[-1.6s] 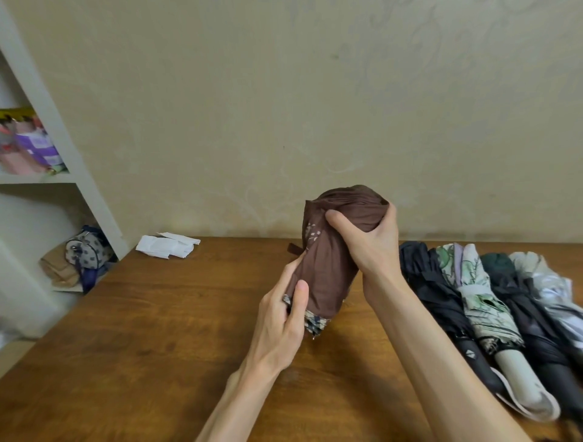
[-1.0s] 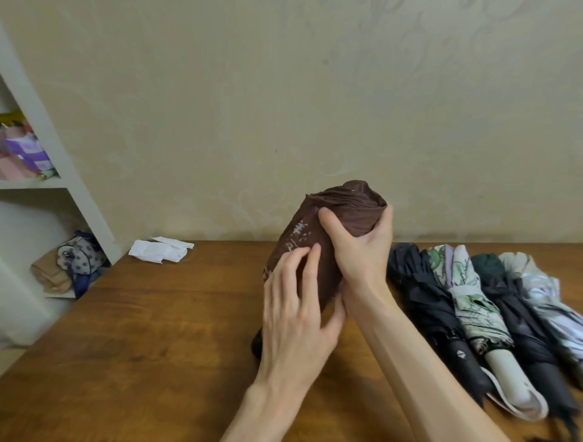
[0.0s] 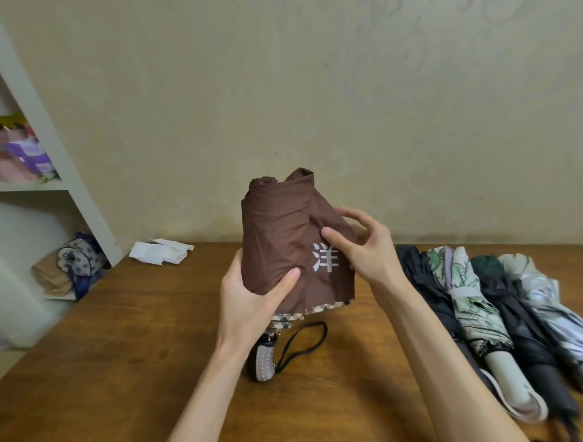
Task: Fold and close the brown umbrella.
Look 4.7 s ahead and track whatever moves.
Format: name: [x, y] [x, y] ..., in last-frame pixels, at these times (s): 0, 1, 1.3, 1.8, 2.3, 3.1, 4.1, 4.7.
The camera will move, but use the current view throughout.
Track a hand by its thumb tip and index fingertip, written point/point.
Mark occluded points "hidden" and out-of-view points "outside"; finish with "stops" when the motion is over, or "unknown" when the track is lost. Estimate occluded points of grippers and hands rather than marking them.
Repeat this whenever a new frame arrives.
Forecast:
brown folding umbrella: [281, 262] [289, 274] [281, 272] [280, 272] [277, 273] [274, 272] stops
left hand: [299, 271]/[268, 238] [301, 288]/[278, 248] [286, 288]/[266, 247] [290, 291]/[269, 248] [286, 290]/[267, 250] [282, 291]/[264, 251] [280, 291]/[264, 252] [277, 289]/[261, 253]
right hand: [323, 230]/[331, 213] [326, 210]/[333, 192] [325, 196]/[321, 207] [311, 192]/[308, 189] [310, 187]/[316, 215] [313, 203]/[309, 201] [320, 209]/[309, 204] [300, 228]/[307, 240]

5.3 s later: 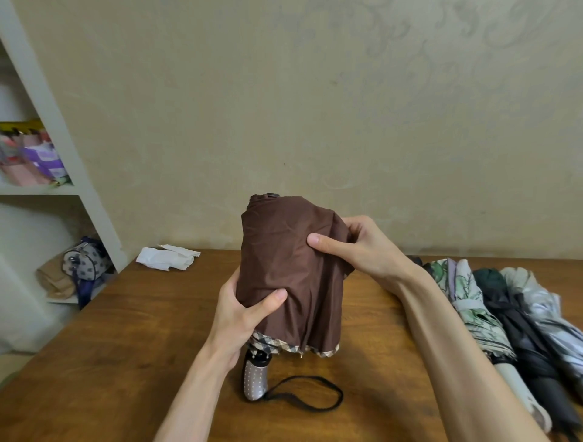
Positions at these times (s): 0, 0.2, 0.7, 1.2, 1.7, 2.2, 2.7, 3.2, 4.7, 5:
brown folding umbrella: [283, 280] [284, 280] [282, 280] [284, 282] [285, 281] [281, 277] [272, 275] stops
left hand: [290, 298]/[270, 260] [290, 296]/[271, 260] [288, 298]/[269, 261] [289, 300]/[272, 263] [288, 298]/[273, 263] [287, 293]/[265, 260] [274, 287]/[256, 257] stops
right hand: [311, 235]/[317, 250] [301, 240]/[345, 260] [309, 222]/[304, 204] [309, 223]/[318, 235] [317, 238]/[314, 242] [321, 219]/[319, 211] [335, 243]/[346, 249] [354, 248]/[358, 240] [354, 236]/[349, 251] [351, 237]/[355, 240]

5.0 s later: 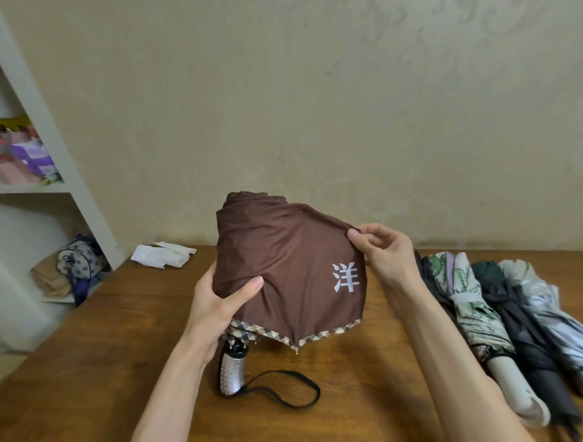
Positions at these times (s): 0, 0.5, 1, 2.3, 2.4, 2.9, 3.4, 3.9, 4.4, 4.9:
brown folding umbrella: [269, 274] [272, 270] [274, 271] [298, 284] [302, 285] [308, 284] [318, 281] [304, 277] [311, 279] [308, 281]
left hand: [265, 283]/[248, 251] [274, 279]/[251, 250] [290, 274]/[267, 246] [298, 297]/[289, 261] [303, 297]/[292, 262] [301, 292]/[287, 252] [332, 291]/[310, 254] [314, 284]/[284, 241] [316, 293]/[304, 247] [313, 299]/[304, 252]
right hand: [348, 231]/[352, 235] [352, 221]/[343, 236] [313, 223]/[294, 229] [286, 241]/[315, 221] [285, 239]/[309, 224] [295, 245]/[314, 227] [302, 238]/[327, 222] [293, 232]/[302, 224] [307, 226]/[328, 206] [329, 227]/[330, 228]

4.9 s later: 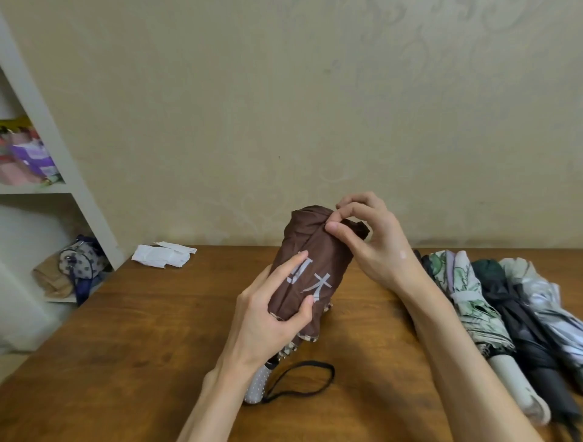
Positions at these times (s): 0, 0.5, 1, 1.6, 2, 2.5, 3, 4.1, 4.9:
brown folding umbrella: [307, 280] [299, 278] [313, 286] [324, 272] [320, 275] [314, 279] [301, 284] [307, 286] [310, 290]
left hand: [312, 298]/[303, 251] [298, 283]/[285, 243] [302, 283]/[302, 253] [348, 293]/[307, 239] [331, 285]/[299, 243] [326, 292]/[300, 252] [308, 298]/[279, 247] [307, 298]/[285, 251] [307, 299]/[288, 256]
right hand: [328, 226]/[329, 227] [335, 222]/[357, 186] [295, 244]/[307, 234] [306, 224]/[325, 209] [308, 235]/[328, 209] [302, 232]/[327, 206] [328, 224]/[327, 220] [346, 233]/[343, 220] [340, 233]/[342, 232]

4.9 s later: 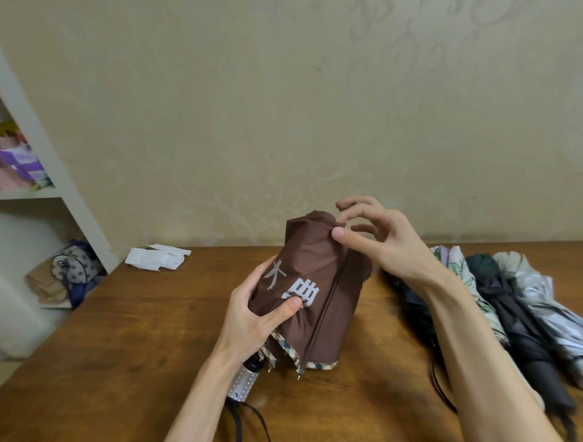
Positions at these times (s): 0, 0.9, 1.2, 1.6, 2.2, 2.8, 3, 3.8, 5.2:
brown folding umbrella: [303, 290] [285, 282] [275, 281] [265, 279] [261, 271] [269, 272] [278, 277] [280, 272] [292, 287]
left hand: [300, 299]/[281, 256] [271, 281]/[268, 260] [258, 279]/[257, 258] [250, 271]/[236, 252] [251, 271]/[230, 247] [273, 272]/[242, 241] [244, 266]/[257, 245] [246, 269]/[240, 241] [285, 287]/[279, 264]
right hand: [332, 232]/[334, 231] [331, 227]/[325, 210] [336, 245]/[344, 254] [343, 252]/[347, 250] [347, 224]/[340, 241] [311, 220]/[309, 228] [304, 223]/[292, 227] [284, 251]/[298, 231] [285, 245]/[277, 236]

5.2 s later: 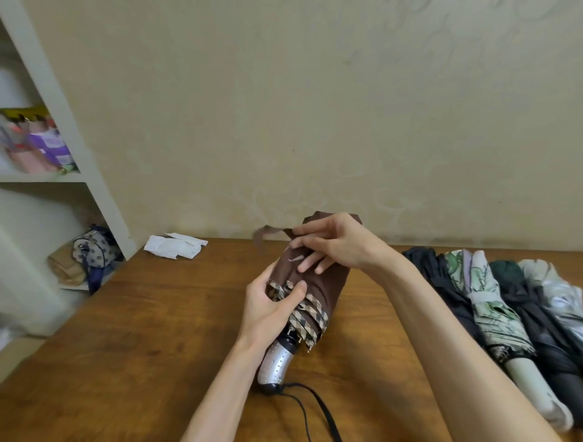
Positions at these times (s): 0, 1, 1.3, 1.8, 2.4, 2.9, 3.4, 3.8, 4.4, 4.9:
brown folding umbrella: [312, 283] [312, 273] [312, 273] [310, 271] [309, 278] [318, 268] [275, 249] [266, 241] [260, 238] [271, 244]
left hand: [305, 282]/[299, 259] [309, 281]/[300, 253] [312, 281]/[307, 256] [307, 208]/[291, 197] [279, 199]/[272, 194] [330, 242]/[297, 233] [283, 232]/[272, 247] [284, 232]/[269, 236] [286, 230]/[258, 224] [284, 237]/[271, 223]
right hand: [306, 240]/[298, 231] [296, 254]/[324, 236] [294, 256]/[324, 234] [291, 260]/[317, 224] [299, 257]/[310, 235] [325, 233]/[329, 220] [286, 311]/[311, 233] [282, 299]/[284, 258] [283, 287]/[291, 236] [297, 283]/[301, 244]

